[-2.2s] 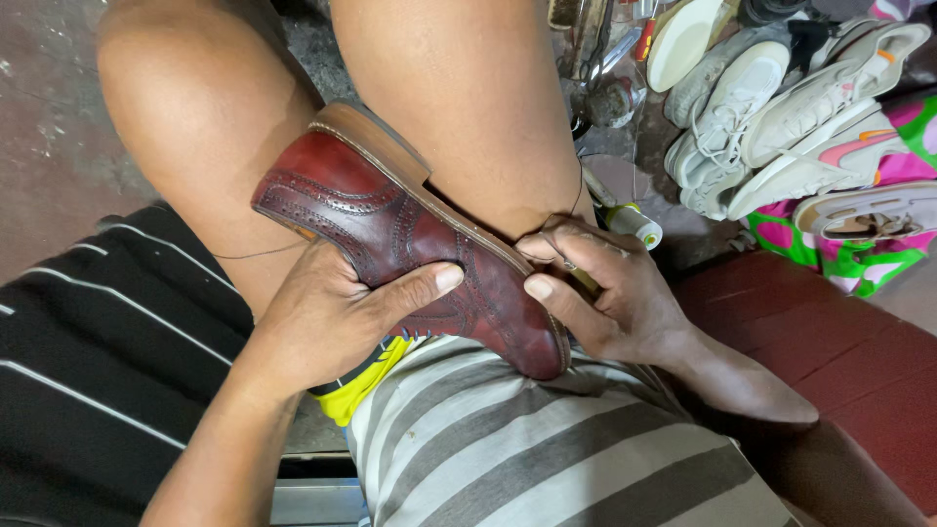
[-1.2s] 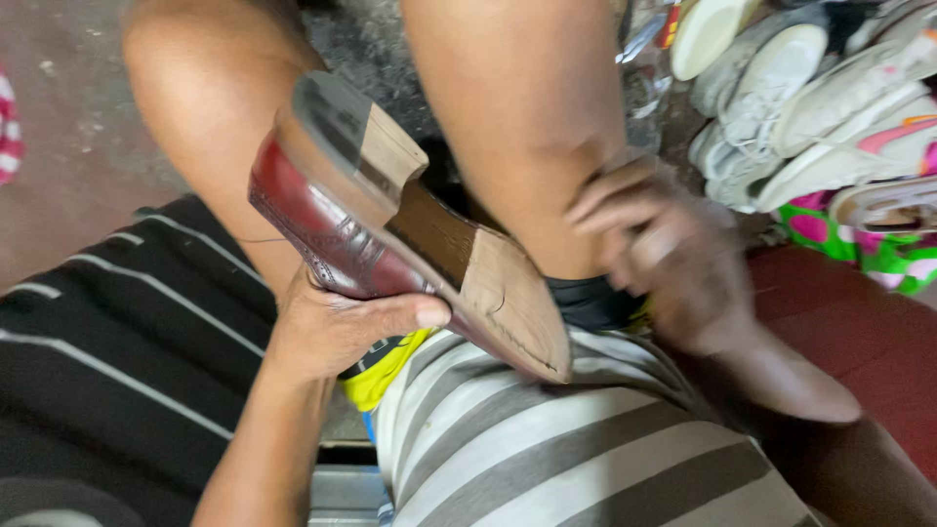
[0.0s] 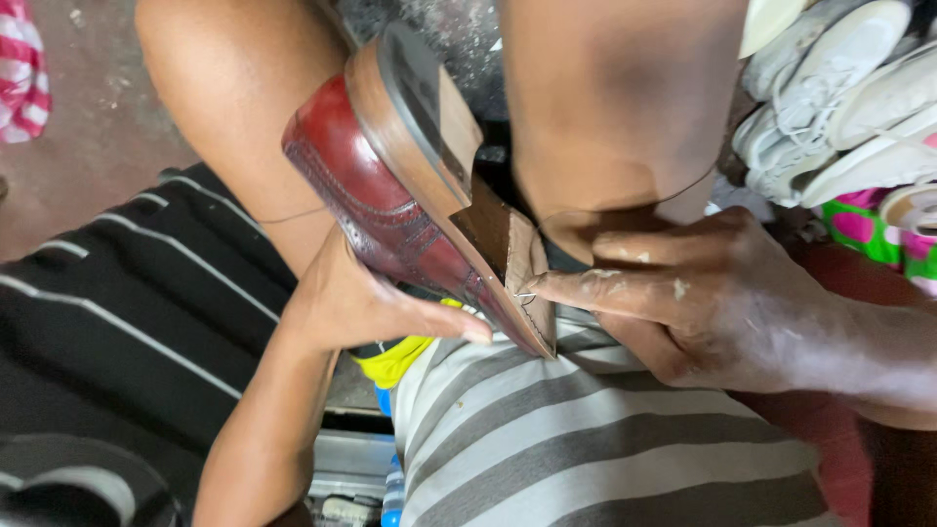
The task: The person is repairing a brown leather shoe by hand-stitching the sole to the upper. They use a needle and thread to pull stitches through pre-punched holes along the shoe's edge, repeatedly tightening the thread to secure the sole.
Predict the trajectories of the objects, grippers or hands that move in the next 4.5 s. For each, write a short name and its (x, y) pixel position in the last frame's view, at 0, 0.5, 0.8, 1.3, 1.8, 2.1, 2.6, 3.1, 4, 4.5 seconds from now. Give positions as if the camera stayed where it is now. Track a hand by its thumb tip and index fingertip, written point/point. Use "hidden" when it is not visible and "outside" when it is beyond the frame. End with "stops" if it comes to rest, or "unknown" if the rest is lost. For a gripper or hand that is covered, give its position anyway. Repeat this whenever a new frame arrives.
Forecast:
reddish-brown leather brogue shoe: (417, 205) (425, 187) (424, 183) (423, 182) (423, 184) (420, 192) (439, 203) (478, 200) (513, 155) (460, 188)
wooden-handled stitching awl: (593, 299) (559, 285) hidden hidden hidden hidden hidden hidden (625, 170) (568, 193)
black stitching thread: (666, 198) (666, 198) (666, 198) (666, 198) (666, 198) (666, 198) (666, 198) (666, 198) (317, 214) (314, 199)
left hand: (472, 339)/(466, 246) (497, 320)/(489, 262) (498, 327)/(489, 235) (505, 306)/(481, 215) (495, 309)/(477, 225) (489, 302)/(469, 230) (503, 298)/(492, 246) (522, 270)/(507, 223) (268, 221)/(268, 181) (409, 244)/(411, 227)
right hand: (609, 315)/(538, 285) (598, 328)/(523, 277) (604, 308)/(527, 269) (586, 314)/(532, 265) (599, 313)/(543, 278) (613, 290)/(544, 262) (630, 272)/(549, 231) (642, 187)/(613, 164) (656, 167)/(632, 155) (634, 171)/(613, 122)

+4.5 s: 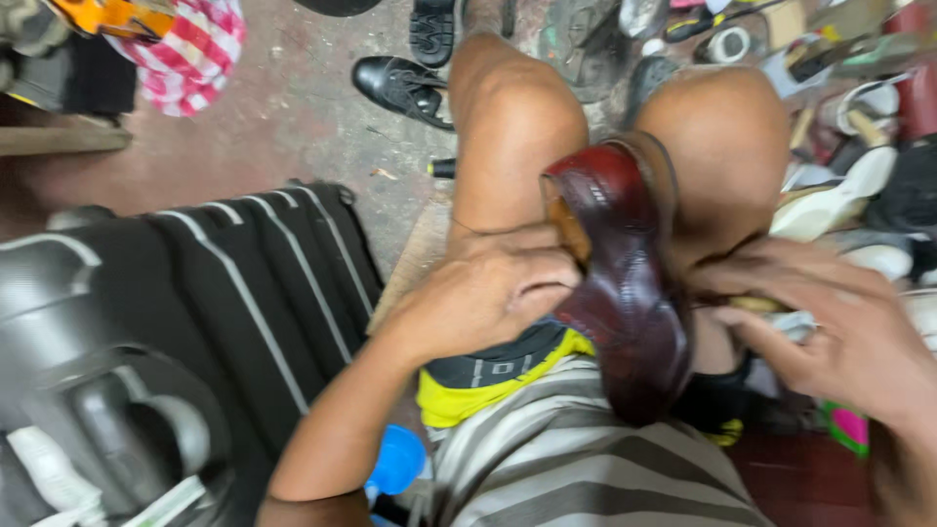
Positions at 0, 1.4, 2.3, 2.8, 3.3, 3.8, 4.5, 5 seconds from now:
reddish-brown leather brogue shoe: (624, 271) (655, 255) (653, 247) (649, 260) (634, 265) (640, 268) (620, 282) (592, 277)
wooden-handled stitching awl: (744, 303) (777, 333) stops
black stitching thread: (483, 234) (486, 225) (561, 262) (487, 225) (541, 297) (536, 300) (526, 306) (510, 315)
left hand: (563, 296)/(565, 285) (593, 268)/(592, 266) (610, 254)/(609, 242) (596, 275)/(592, 275) (581, 273)/(584, 267) (570, 278)/(585, 263) (464, 270)/(474, 297) (553, 289)/(538, 301)
right hand: (735, 312)/(733, 270) (614, 338)/(610, 313) (615, 320)/(613, 298) (580, 405)/(589, 403) (586, 350)/(576, 306) (592, 348)/(583, 321) (532, 384)/(544, 362) (517, 387)/(533, 357)

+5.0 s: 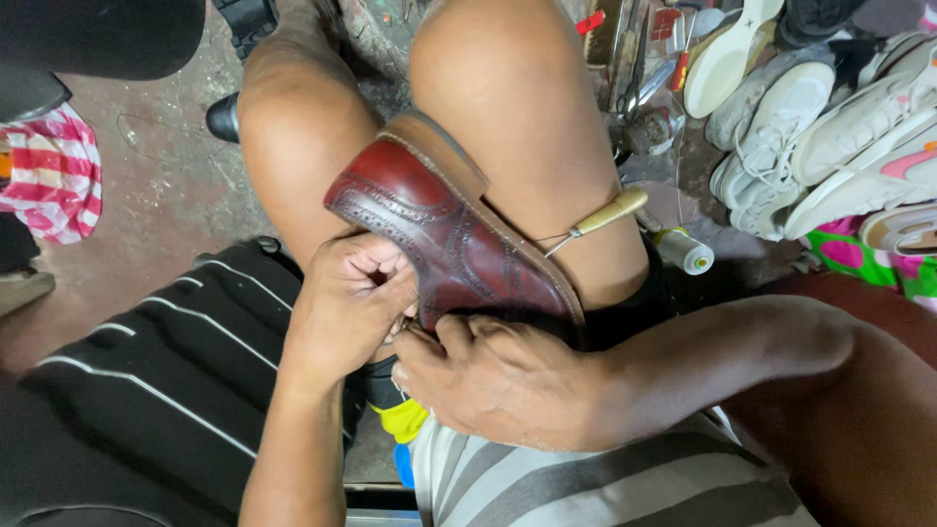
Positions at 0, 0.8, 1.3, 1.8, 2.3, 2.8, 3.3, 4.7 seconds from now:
reddish-brown leather brogue shoe: (454, 242) (450, 255) (436, 274) (431, 271) (424, 265) (430, 264) (430, 263) (420, 255)
wooden-handled stitching awl: (597, 218) (578, 260) hidden hidden hidden hidden (573, 261) (589, 300)
black stitching thread: (392, 319) (325, 262) (329, 277) (531, 259) (525, 258) (525, 260) (544, 257) (487, 300)
left hand: (424, 272)/(414, 292) (472, 308)/(471, 293) (463, 324)/(457, 294) (470, 329)/(454, 295) (468, 315)/(457, 285) (460, 302)/(456, 279) (443, 302)/(441, 282) (448, 311)/(436, 288)
right hand: (426, 385)/(431, 348) (580, 285)/(558, 255) (573, 293)/(549, 285) (601, 322)/(539, 282) (581, 296)/(544, 271) (585, 295)/(544, 281) (570, 304)/(619, 240) (556, 332)/(546, 317)

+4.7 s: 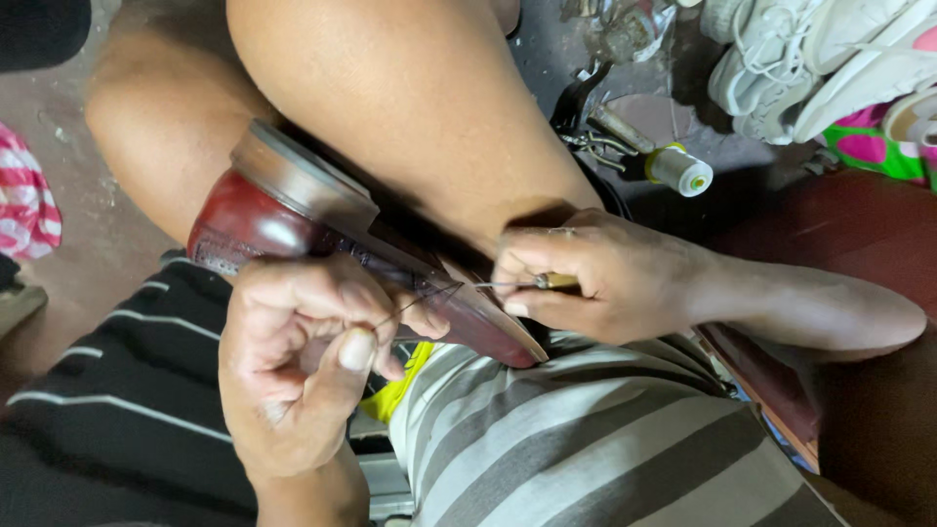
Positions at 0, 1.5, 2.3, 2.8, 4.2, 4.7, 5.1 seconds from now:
reddish-brown leather brogue shoe: (359, 249) (238, 297) (373, 253) (366, 266) (362, 275) (363, 274) (360, 283)
wooden-handled stitching awl: (539, 281) (539, 248) (533, 256) (525, 266) (579, 282) (550, 261) (525, 205)
black stitching thread: (427, 296) (161, 388) (310, 321) (277, 288) (495, 270) (500, 273) (449, 259)
left hand: (368, 328)/(352, 303) (476, 349)/(336, 193) (335, 355)/(249, 388) (80, 284)/(77, 342) (366, 316)/(316, 341) (341, 340)/(324, 335) (386, 332)/(368, 292)
right hand: (519, 310)/(509, 293) (570, 225)/(546, 175) (483, 315)/(474, 230) (483, 321)/(471, 252) (549, 327)/(510, 203) (536, 273)/(539, 268) (503, 221)/(514, 254)

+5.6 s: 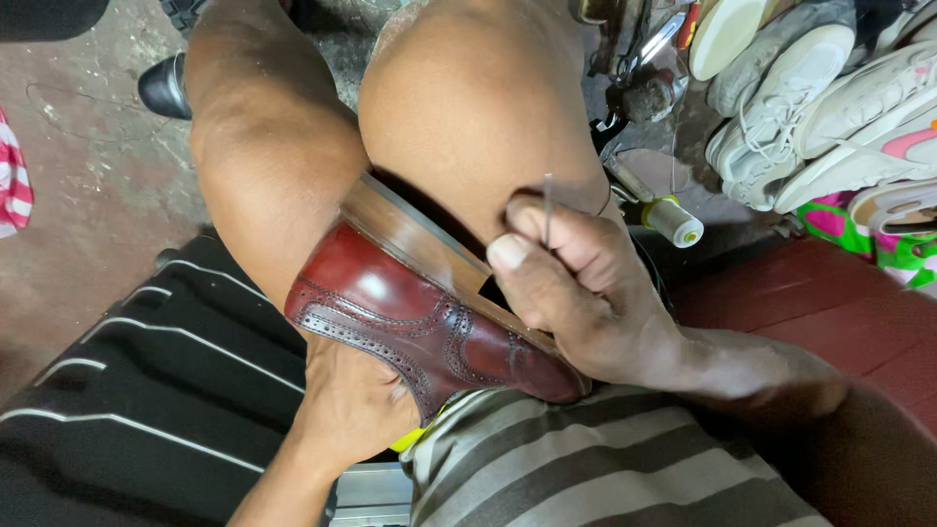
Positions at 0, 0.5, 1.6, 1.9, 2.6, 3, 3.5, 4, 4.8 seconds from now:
reddish-brown leather brogue shoe: (427, 310) (435, 329) (412, 324) (421, 348) (416, 348) (399, 333) (410, 306) (415, 293) (402, 304)
wooden-handled stitching awl: (549, 222) (620, 247) (796, 232) (704, 301) (520, 440) (533, 386) (539, 355) (537, 365) hidden
black stitching thread: (600, 202) (548, 342) (611, 282) stops
left hand: (458, 373)/(448, 332) (450, 369)/(442, 350) (433, 386)/(411, 335) (410, 448)/(360, 305) (425, 439)/(379, 325) (466, 447)/(440, 369) (500, 405)/(468, 353) (508, 400)/(473, 346) (488, 396)/(463, 356)
right hand: (507, 253)/(542, 286) (574, 268)/(594, 296) (853, 184)/(767, 142) unknown

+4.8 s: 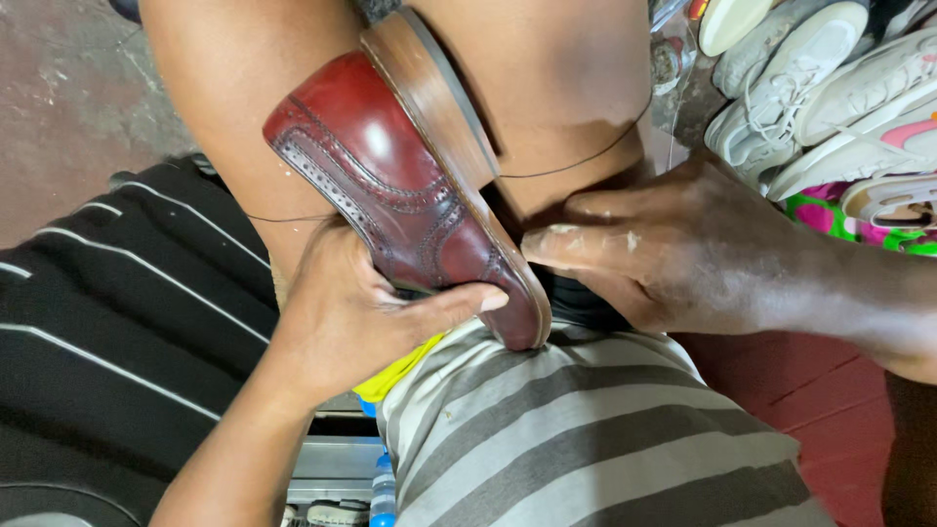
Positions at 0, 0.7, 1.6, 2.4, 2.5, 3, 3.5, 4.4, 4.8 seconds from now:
reddish-brown leather brogue shoe: (413, 187) (467, 227) (494, 219) (470, 211) (462, 209) (477, 199) (520, 160) (495, 193) (490, 199)
wooden-handled stitching awl: hidden hidden (662, 150) (639, 174) (631, 190) (634, 212) (664, 148) (658, 164) hidden
black stitching thread: (578, 162) (578, 162) (276, 187) (279, 201) (288, 206) (339, 231) (371, 269) (304, 187) (308, 191)
left hand: (498, 301)/(472, 258) (510, 313)/(491, 258) (396, 217)/(413, 183) (412, 235)/(410, 234) (402, 231)/(405, 231) (312, 245)/(298, 223) (354, 278)/(359, 271) (460, 228)/(457, 225) (491, 238)/(495, 199)
right hand: (596, 277)/(536, 246) (600, 232)/(566, 216) (627, 170)/(596, 167) (614, 196)/(586, 181) (608, 211)/(579, 192) (603, 237)/(576, 215) (630, 164)/(604, 150) (619, 178)/(593, 172) (611, 192)/(582, 182)

